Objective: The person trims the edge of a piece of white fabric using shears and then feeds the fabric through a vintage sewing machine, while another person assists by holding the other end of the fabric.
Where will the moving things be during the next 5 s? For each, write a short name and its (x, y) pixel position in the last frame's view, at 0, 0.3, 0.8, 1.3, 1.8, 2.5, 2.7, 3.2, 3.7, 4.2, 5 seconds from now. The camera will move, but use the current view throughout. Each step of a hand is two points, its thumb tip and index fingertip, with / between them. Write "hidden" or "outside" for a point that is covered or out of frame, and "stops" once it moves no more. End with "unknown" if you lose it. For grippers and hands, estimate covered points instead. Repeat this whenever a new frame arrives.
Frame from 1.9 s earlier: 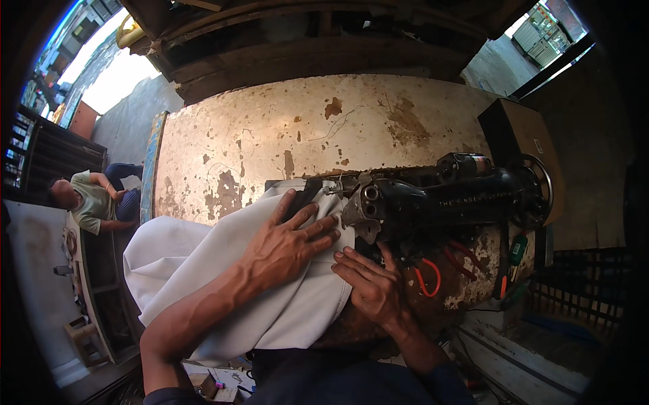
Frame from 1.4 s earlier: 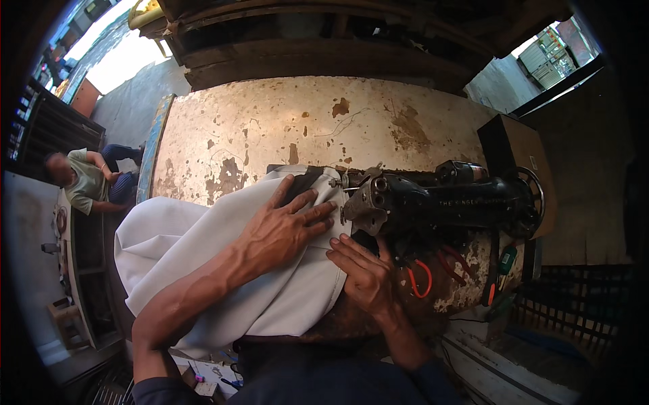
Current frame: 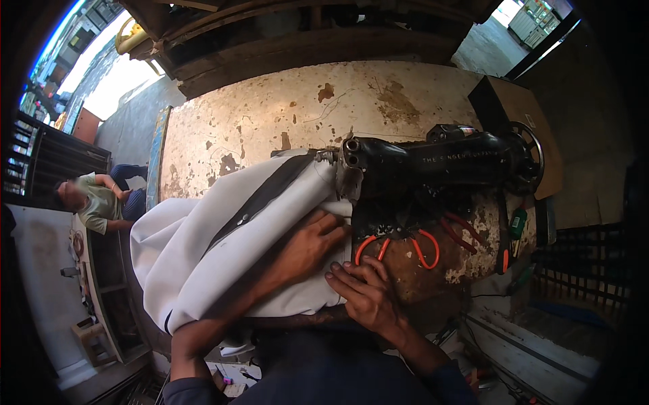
left hand: (331, 251)/(344, 237) (339, 266)/(343, 260) (329, 317)/(342, 314) (340, 240)/(323, 225) (314, 212)/(318, 207) (320, 211)/(323, 208) (320, 212)/(323, 208) (319, 209)/(324, 206) (321, 211)/(325, 209) (324, 217)/(326, 212) (333, 223)/(334, 218)
right hand: (348, 290)/(332, 276) (348, 292)/(333, 278) (347, 320)/(337, 310) (330, 257)/(334, 238) (353, 228)/(357, 213) (346, 214)/(351, 210) (343, 221)/(348, 216) (340, 212)/(340, 210) (353, 227)/(351, 233) (344, 230)/(349, 229) (351, 221)/(359, 214)

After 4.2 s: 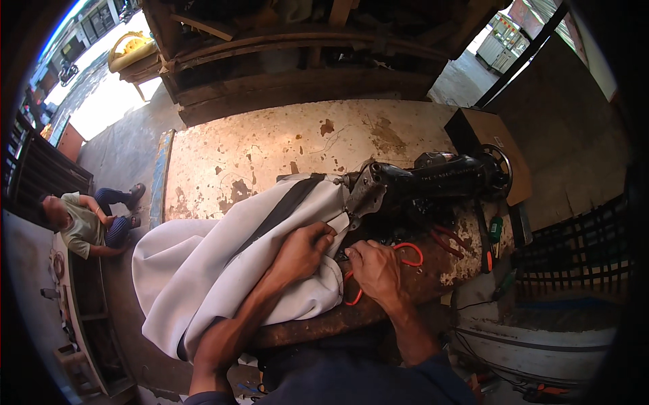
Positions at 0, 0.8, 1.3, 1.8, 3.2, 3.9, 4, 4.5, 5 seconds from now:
white fabric cover with black zipper: (240, 257) (242, 261) (246, 263) (251, 263) (248, 268) stops
red-handled pliers: (441, 236) (441, 236) (441, 236) (441, 236) (441, 236) (441, 236) (441, 236) (442, 232) (439, 249)
left hand: (331, 238)/(331, 234) (339, 243)/(339, 239) (340, 254)/(341, 248) (352, 328)/(363, 306) (349, 324)/(358, 310) (349, 322)/(360, 309) (350, 322)/(361, 309) (348, 269)/(355, 250) (335, 267)/(336, 257)
right hand: (350, 249)/(353, 247) (355, 240)/(361, 234) (356, 328)/(343, 316) (355, 234)/(357, 228) (354, 253)/(354, 246) (345, 251)/(345, 245) (346, 252)/(346, 248) (439, 252)/(447, 222) (434, 280)/(438, 266)

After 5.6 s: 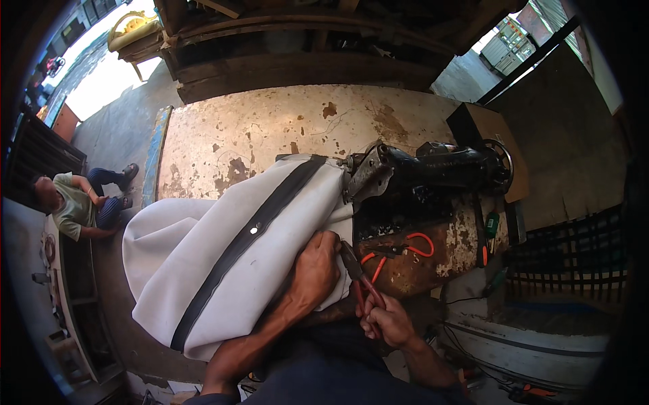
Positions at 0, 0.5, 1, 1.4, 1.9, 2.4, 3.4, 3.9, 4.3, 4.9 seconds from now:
red-handled pliers: (362, 283) (399, 357) (425, 226) (417, 221) stops
left hand: (328, 252)/(333, 243) (341, 251)/(343, 240) (336, 257)/(340, 252) (350, 296)/(347, 295) (315, 310)/(320, 292) (321, 323)/(322, 314) (333, 309)/(343, 294) (321, 280)/(331, 245) (289, 248)/(296, 224) (333, 272)/(342, 230)
right hand: (368, 317)/(364, 310) (403, 368)/(400, 370) (430, 248)/(433, 232) (417, 247)/(425, 235) (350, 264)/(349, 248) (348, 259)/(347, 247) (347, 267)/(341, 256) (345, 287)/(336, 275) (343, 291)/(332, 279) (346, 295)/(334, 282)

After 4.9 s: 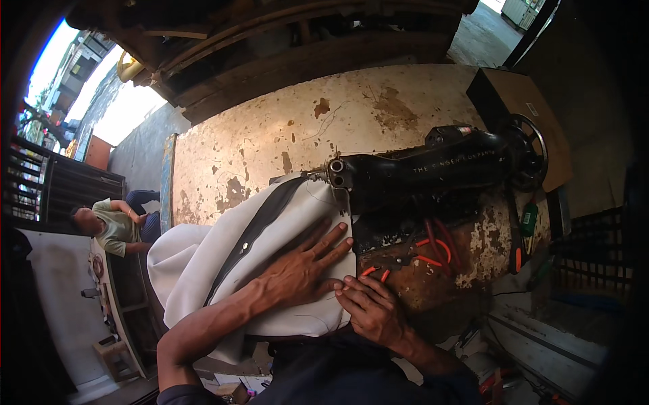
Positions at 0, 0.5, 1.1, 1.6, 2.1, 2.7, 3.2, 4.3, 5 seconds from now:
white fabric cover with black zipper: (248, 261) (250, 260) (248, 255) (251, 256) (253, 259) (251, 250) (251, 244) (249, 246) (249, 239)
left hand: (340, 283)/(348, 239) (341, 276)/(350, 239) (343, 266)/(355, 231) (324, 257)/(339, 229) (335, 257)/(346, 236) (329, 252)/(346, 232) (323, 242)/(340, 226) (332, 265)/(345, 241) (330, 250)/(350, 225)
right hand: (354, 306)/(340, 293) (359, 302)/(343, 291) (362, 291)/(345, 281) (357, 293)/(341, 283) (359, 292)/(341, 282) (365, 288)/(346, 278) (366, 280)/(347, 269) (364, 284)/(346, 271) (368, 269)/(349, 253)

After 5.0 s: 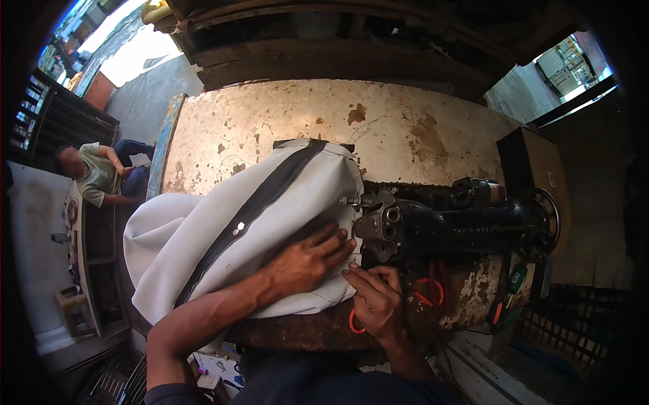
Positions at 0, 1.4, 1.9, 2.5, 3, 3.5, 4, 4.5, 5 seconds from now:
white fabric cover with black zipper: (243, 235) (239, 198) (245, 205) (248, 206) (246, 206) (246, 204) (243, 209) stops
red-handled pliers: (436, 273) (436, 273) (436, 273) (437, 270) (379, 300) (362, 295) (390, 379) (443, 292) (443, 292)
left hand: (326, 264)/(354, 244) (297, 283)/(310, 261) (320, 301)/(330, 282) (346, 251)/(359, 239) (349, 241)/(349, 235) (351, 246)/(351, 240) (353, 250)/(344, 239) (332, 240)/(325, 227) (331, 236)/(331, 232)
right hand: (361, 292)/(347, 273) (354, 286)/(344, 274) (359, 254)/(360, 247) (429, 281)/(451, 263) (383, 327)/(382, 311) (363, 322)/(361, 305) (375, 393)/(375, 394) (386, 283)/(394, 265) (347, 246)/(349, 242)

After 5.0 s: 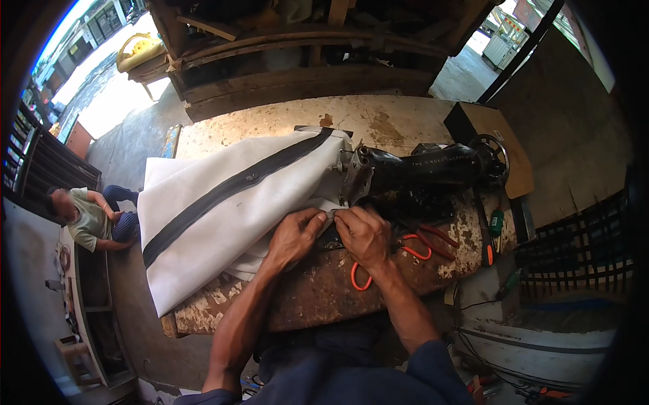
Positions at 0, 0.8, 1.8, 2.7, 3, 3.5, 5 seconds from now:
white fabric cover with black zipper: (243, 207) (243, 209) (245, 213) (243, 213) (245, 211) (244, 211) (247, 226)
left hand: (323, 214)/(322, 216) (324, 215)/(323, 228) (335, 272)/(334, 258) (341, 243)/(342, 231) (346, 248)/(350, 240) (320, 285)/(314, 272) (306, 320)/(297, 294)
right hand: (338, 222)/(339, 218) (346, 229)/(340, 239) (357, 220)/(356, 209) (357, 228)/(358, 239) (360, 234)/(360, 245) (386, 251)/(387, 238) (330, 359)/(341, 355)

